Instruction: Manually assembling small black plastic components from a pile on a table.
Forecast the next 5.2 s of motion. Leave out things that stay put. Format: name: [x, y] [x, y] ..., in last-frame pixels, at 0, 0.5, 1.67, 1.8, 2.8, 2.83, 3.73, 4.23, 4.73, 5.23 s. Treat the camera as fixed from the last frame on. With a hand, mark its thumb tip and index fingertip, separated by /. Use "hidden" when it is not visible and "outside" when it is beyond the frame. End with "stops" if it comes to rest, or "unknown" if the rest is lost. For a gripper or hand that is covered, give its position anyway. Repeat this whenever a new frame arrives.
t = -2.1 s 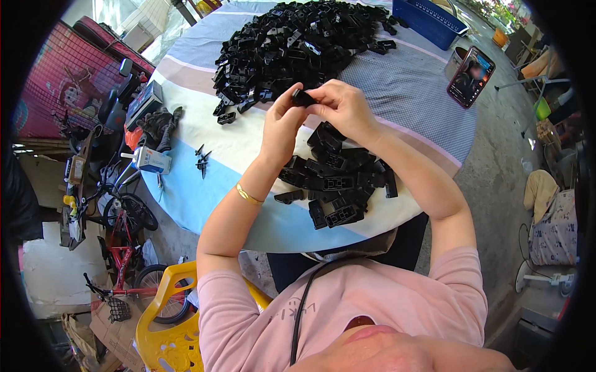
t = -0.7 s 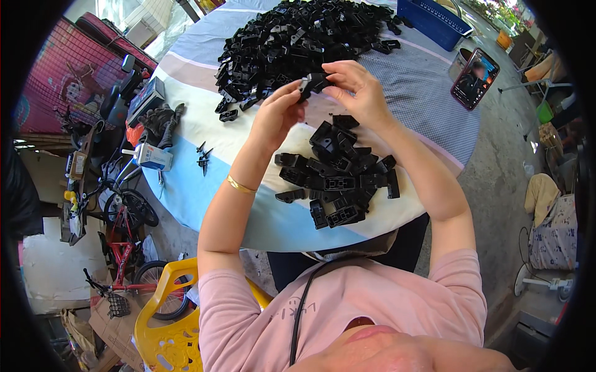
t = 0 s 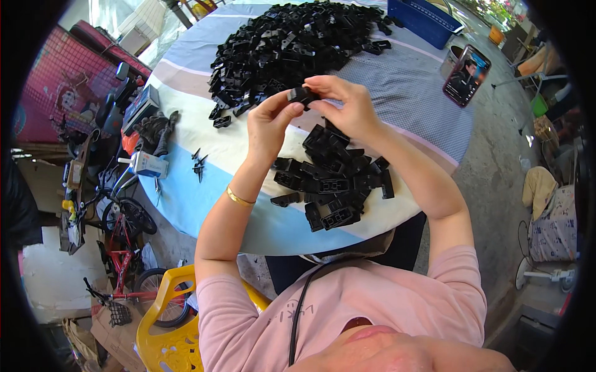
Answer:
black plastic part: [297, 95] [282, 98] hidden hidden hidden hidden hidden hidden hidden hidden
black plastic part: hidden hidden [322, 84] [308, 88] [291, 97] [291, 97] hidden hidden hidden hidden
black plastic part: hidden hidden hidden hidden hidden hidden hidden [287, 93] [287, 94] [317, 138]
left hand: [297, 105]/[294, 91] [287, 101]/[286, 86] [291, 113]/[285, 99] [293, 114]/[285, 101] [284, 100]/[284, 90] [284, 100]/[284, 89] [306, 97]/[303, 82] [288, 102]/[286, 84] [293, 104]/[282, 87] [316, 149]/[321, 127]
right hand: [312, 103]/[306, 79] [298, 108]/[294, 91] [326, 94]/[328, 83] [314, 93]/[312, 80] [295, 105]/[285, 86] [295, 107]/[283, 87] [328, 81]/[327, 75] [299, 102]/[293, 73] [289, 98]/[291, 79] [346, 52]/[355, 57]

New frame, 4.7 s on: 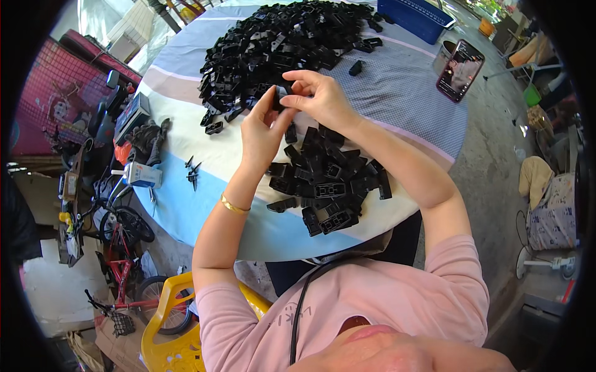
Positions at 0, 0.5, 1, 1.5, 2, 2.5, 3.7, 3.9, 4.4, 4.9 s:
black plastic part: [279, 97] [312, 140] hidden hidden hidden hidden hidden hidden hidden hidden
black plastic part: hidden [281, 108] [278, 105] [267, 102] [276, 93] [265, 102] [270, 88] [273, 89] [288, 106] hidden
black plastic part: hidden hidden [326, 64] [279, 105] [285, 98] hidden hidden hidden hidden hidden
left hand: [287, 107]/[275, 89] [311, 152]/[316, 129] [286, 112]/[273, 98] [281, 115]/[272, 94] [274, 103]/[275, 86] [270, 101]/[271, 92] [267, 94]/[270, 80] [272, 98]/[269, 82] [294, 117]/[284, 87] [274, 111]/[269, 102]
right hand: [282, 100]/[283, 81] [339, 50]/[348, 55] [331, 72]/[327, 60] [284, 107]/[278, 100] [291, 93]/[285, 90] [293, 97]/[290, 85] [287, 95]/[283, 78] [285, 101]/[282, 82] [314, 67]/[307, 61] [323, 79]/[322, 66]

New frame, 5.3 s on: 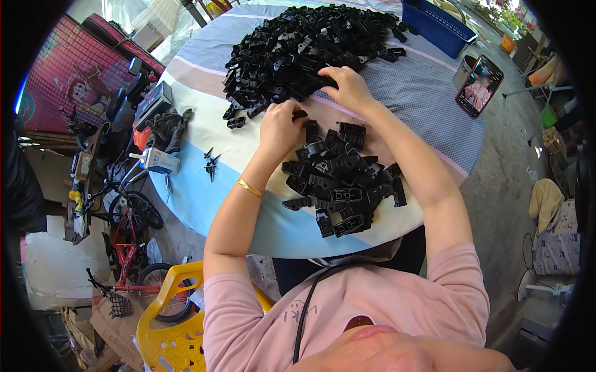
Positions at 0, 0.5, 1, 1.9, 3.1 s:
black plastic part: [299, 115] [285, 102] [289, 95] [291, 99] hidden
black plastic part: [327, 82] [318, 94] hidden hidden hidden
black plastic part: hidden [334, 76] [303, 96] [315, 98] hidden
left hand: [302, 119]/[295, 110] [293, 105]/[282, 95] [295, 102]/[290, 83] [293, 101]/[285, 83] [314, 93]/[308, 89]
right hand: [323, 91]/[318, 73] [330, 78]/[327, 70] [309, 106]/[304, 87] [302, 107]/[303, 85] [335, 81]/[342, 80]

